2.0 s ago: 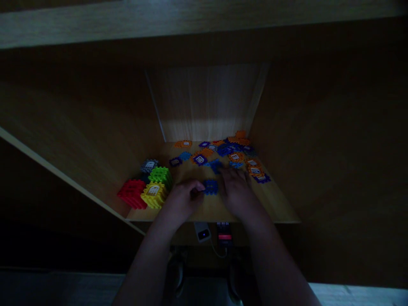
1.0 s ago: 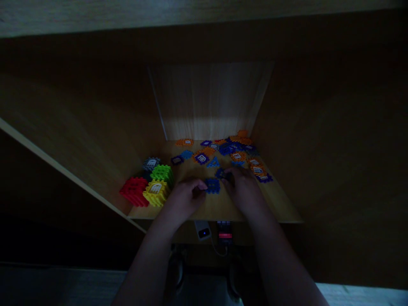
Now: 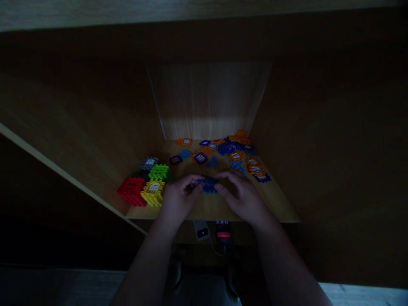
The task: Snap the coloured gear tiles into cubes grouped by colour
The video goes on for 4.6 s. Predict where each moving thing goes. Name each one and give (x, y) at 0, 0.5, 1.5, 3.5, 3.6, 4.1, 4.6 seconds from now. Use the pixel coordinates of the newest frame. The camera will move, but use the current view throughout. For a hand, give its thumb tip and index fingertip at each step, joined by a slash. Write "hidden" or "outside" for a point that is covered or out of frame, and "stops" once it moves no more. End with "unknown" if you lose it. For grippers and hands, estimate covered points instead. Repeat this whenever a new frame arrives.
blue gear tile: hidden hidden hidden hidden hidden (225, 146) (224, 169)
left hand: (201, 185)/(205, 180) (206, 188)/(207, 177) (201, 193)/(206, 185) (201, 194)/(205, 187) (201, 194)/(206, 187) (198, 192)/(204, 185) (200, 188)/(205, 183)

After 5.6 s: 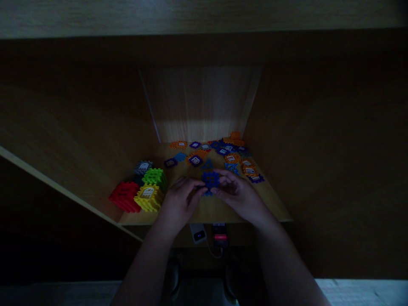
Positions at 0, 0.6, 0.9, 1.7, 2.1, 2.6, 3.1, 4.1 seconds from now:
blue gear tile: (211, 179) (212, 170) stops
left hand: (205, 190)/(204, 187) (204, 190)/(202, 195) (204, 192)/(202, 197) (205, 192)/(203, 198) (204, 192)/(203, 198) (204, 192)/(203, 198) (202, 190)/(201, 195) (201, 188)/(201, 193)

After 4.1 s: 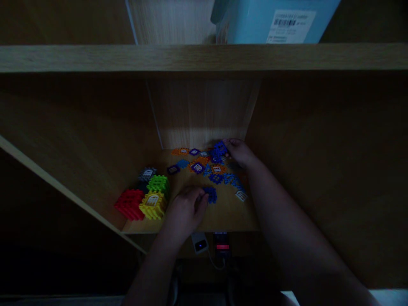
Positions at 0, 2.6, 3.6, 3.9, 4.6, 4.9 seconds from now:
bunch of blue gear tiles: (220, 150) hidden (233, 164) stops

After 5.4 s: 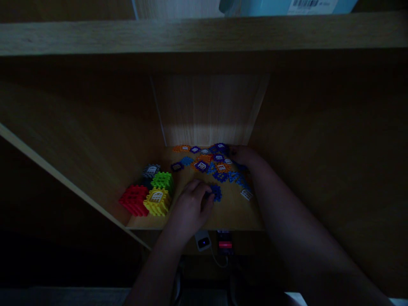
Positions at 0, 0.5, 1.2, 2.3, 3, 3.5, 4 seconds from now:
bunch of blue gear tiles: (239, 165) (239, 165) (240, 166) (242, 171) (245, 173) (248, 190) (251, 177)

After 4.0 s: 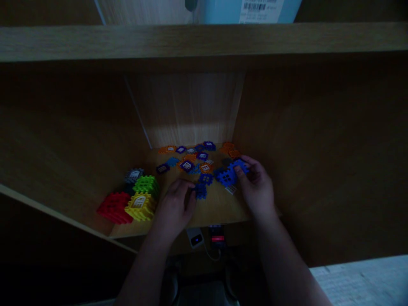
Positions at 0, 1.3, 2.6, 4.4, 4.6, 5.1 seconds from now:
bunch of blue gear tiles: (230, 173) (224, 173) (201, 175) stops
right hand: (236, 168)/(238, 160) (221, 183)/(218, 178) (204, 153)/(204, 143) unknown

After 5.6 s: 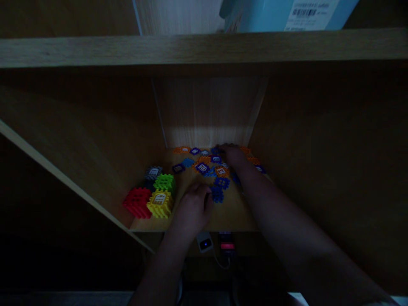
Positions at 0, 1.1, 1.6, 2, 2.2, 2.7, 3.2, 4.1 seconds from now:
blue gear tile: (217, 150) (220, 144) (229, 123) (247, 180) (234, 188) (232, 194) (232, 194) (220, 188)
blue gear tile: hidden (227, 145) (237, 130) (243, 152) (247, 163) (257, 195) (256, 186) (262, 190)
left hand: (208, 196)/(212, 198) (208, 196)/(213, 198) (208, 195)/(212, 196) (207, 194)/(212, 196) (208, 194)/(211, 196) (208, 194)/(212, 194) (208, 194)/(211, 193) (215, 198)/(222, 192)
right hand: (220, 154)/(218, 148) (225, 146)/(223, 146) (237, 126)/(233, 125) (259, 181)/(253, 177) (247, 194)/(240, 190) (251, 201)/(253, 184) (253, 193)/(256, 181) (229, 200)/(226, 194)

